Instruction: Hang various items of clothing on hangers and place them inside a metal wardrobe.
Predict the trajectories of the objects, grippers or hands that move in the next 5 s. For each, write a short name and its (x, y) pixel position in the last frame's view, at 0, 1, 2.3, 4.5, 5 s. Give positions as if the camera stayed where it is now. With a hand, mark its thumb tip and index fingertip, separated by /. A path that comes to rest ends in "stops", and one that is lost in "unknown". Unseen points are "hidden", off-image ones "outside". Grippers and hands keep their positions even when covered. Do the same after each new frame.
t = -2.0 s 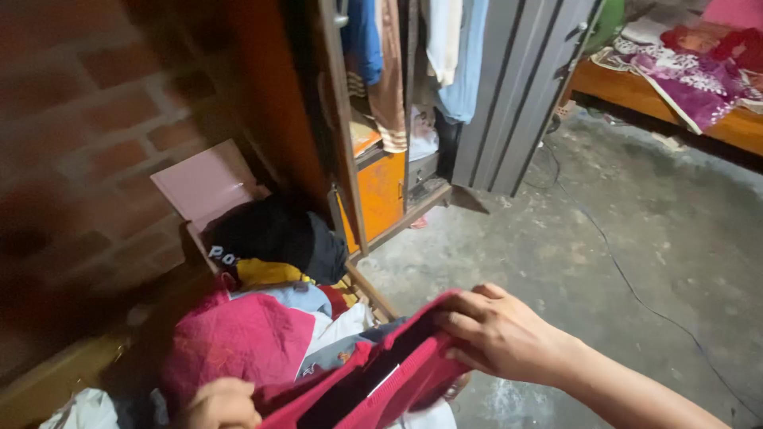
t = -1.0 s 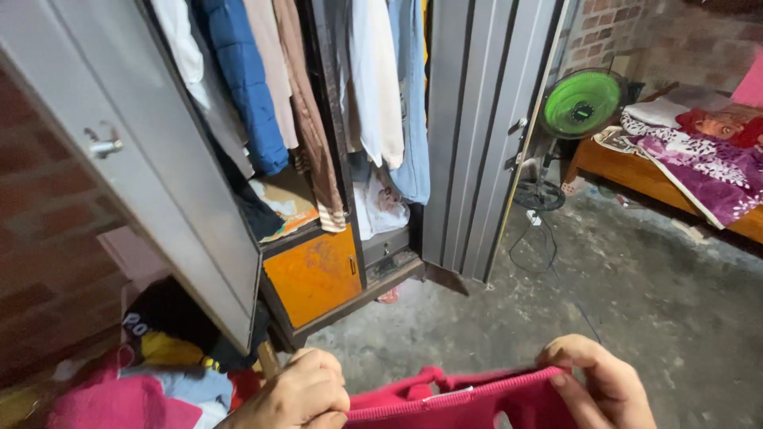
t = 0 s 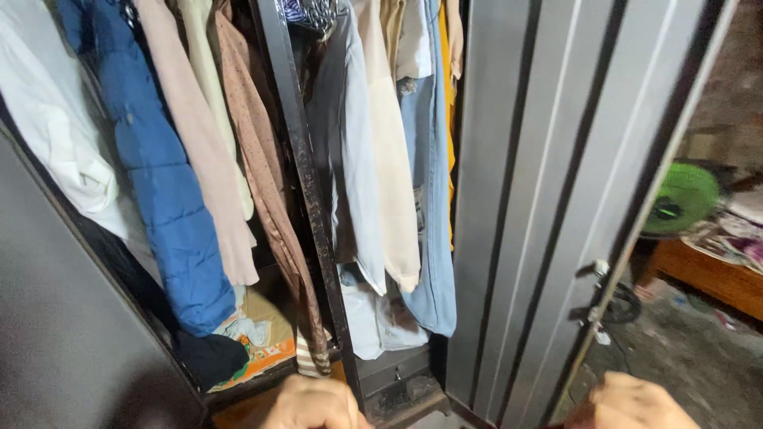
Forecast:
red ribbed long-sleeve top: hidden (371, 256) (350, 219) (351, 242) (418, 293)
left hand: (343, 428)/outside (384, 235)/(372, 231) (354, 216)/(336, 215) (361, 221)/(354, 216) (415, 255)/(408, 243)
right hand: outside (435, 191)/(440, 191) (345, 6)/(349, 23) unknown

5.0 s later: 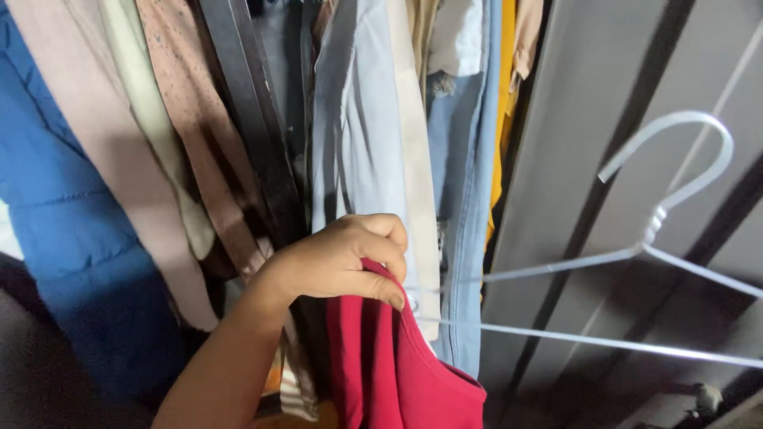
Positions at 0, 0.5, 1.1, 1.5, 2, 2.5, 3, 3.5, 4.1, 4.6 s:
red ribbed long-sleeve top: (393, 375) outside outside outside outside outside outside outside outside outside
silver wire hanger: hidden (549, 294) (369, 341) (254, 406) outside outside outside outside outside outside
left hand: (400, 308)/(395, 284) (453, 420)/(446, 392) outside/(307, 417) outside outside outside outside outside outside outside

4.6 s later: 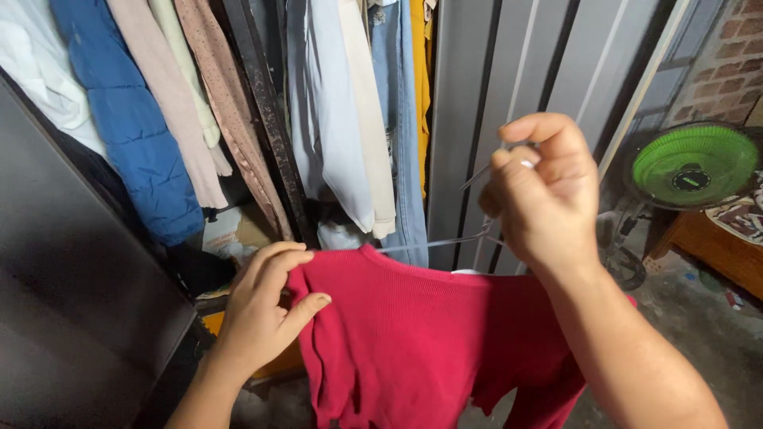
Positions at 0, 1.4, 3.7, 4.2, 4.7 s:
red ribbed long-sleeve top: (429, 346) (462, 368) hidden hidden (397, 26)
silver wire hanger: (480, 235) (492, 258) hidden hidden outside
bunch of pale blue, cream and tan tops: (346, 119) (346, 119) (322, 48) (310, 24) outside
left hand: (333, 300)/(313, 258) (356, 292)/(352, 259) (371, 27)/(375, 19) (328, 14)/(307, 3) (332, 19)/(320, 0)
right hand: (495, 160)/(504, 138) (482, 179)/(482, 166) unknown

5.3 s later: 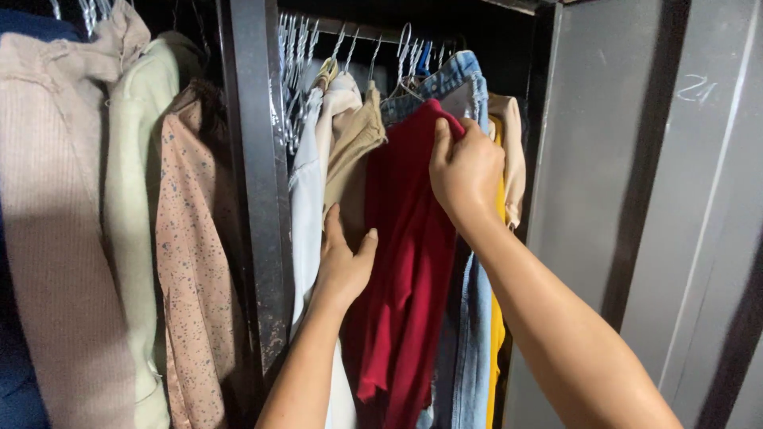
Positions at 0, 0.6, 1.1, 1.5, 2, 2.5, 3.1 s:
red ribbed long-sleeve top: (411, 256) (396, 235) (382, 220) (391, 228) (402, 248) (417, 233) (417, 233)
silver wire hanger: (403, 81) (392, 58) (376, 66) (390, 75) (385, 65) (382, 48) (382, 48)
bunch of pale blue, cream and tan tops: (328, 197) (329, 188) (326, 185) (327, 193) (344, 196) stops
left hand: (372, 232)/(330, 204) (377, 237)/(330, 208) (381, 240)/(334, 210) (386, 249)/(347, 214) (377, 257)/(383, 241) (392, 259)/(385, 219) (380, 363)/(369, 331)
right hand: (439, 124)/(455, 129) (426, 83)/(433, 90) (416, 104)/(418, 107) (409, 107)/(417, 112) (404, 140)/(412, 132) (420, 208)/(428, 173) (457, 299)/(454, 267)

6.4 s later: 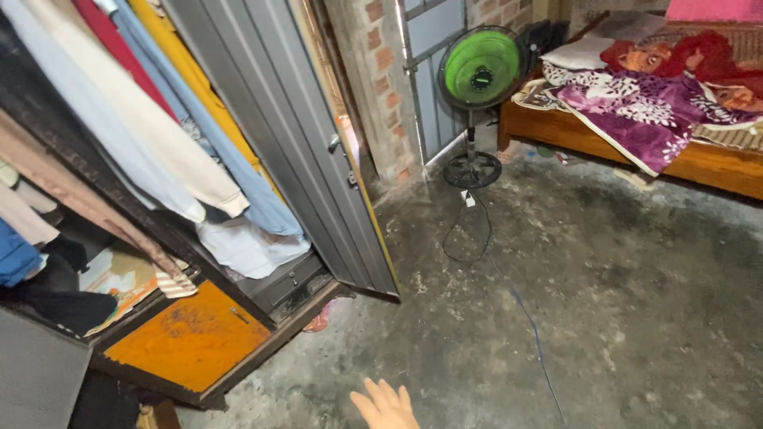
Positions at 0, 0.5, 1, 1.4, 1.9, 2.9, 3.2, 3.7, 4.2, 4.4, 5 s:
right hand: (358, 422)/(358, 396) (382, 424)/(381, 403) outside outside outside outside outside outside outside outside outside

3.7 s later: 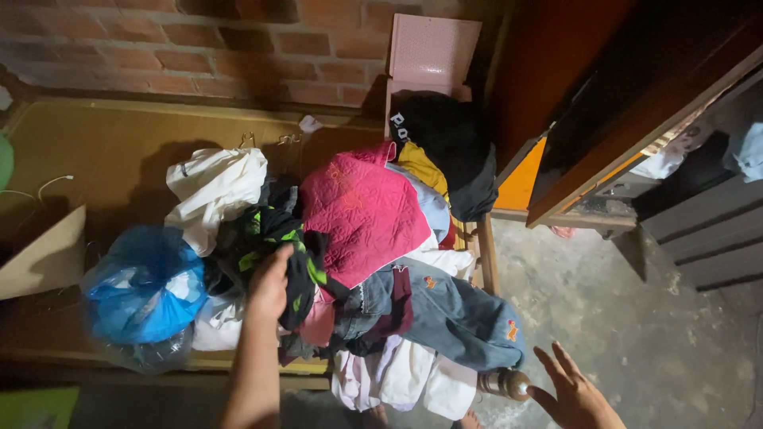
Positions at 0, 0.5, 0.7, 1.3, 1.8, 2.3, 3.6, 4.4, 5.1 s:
black and green floral shorts: (272, 253) (308, 222) (334, 267) (424, 271) (608, 377) outside outside outside outside
left hand: (283, 251)/(291, 246) (202, 252)/(231, 215) (155, 286)/(226, 209) (376, 230)/(339, 146) (500, 279)/(519, 222) outside/(642, 418) outside outside outside
right hand: (530, 391)/(536, 346) (407, 346)/(410, 282) (383, 307)/(400, 254) (614, 330)/(608, 304) outside outside outside outside outside

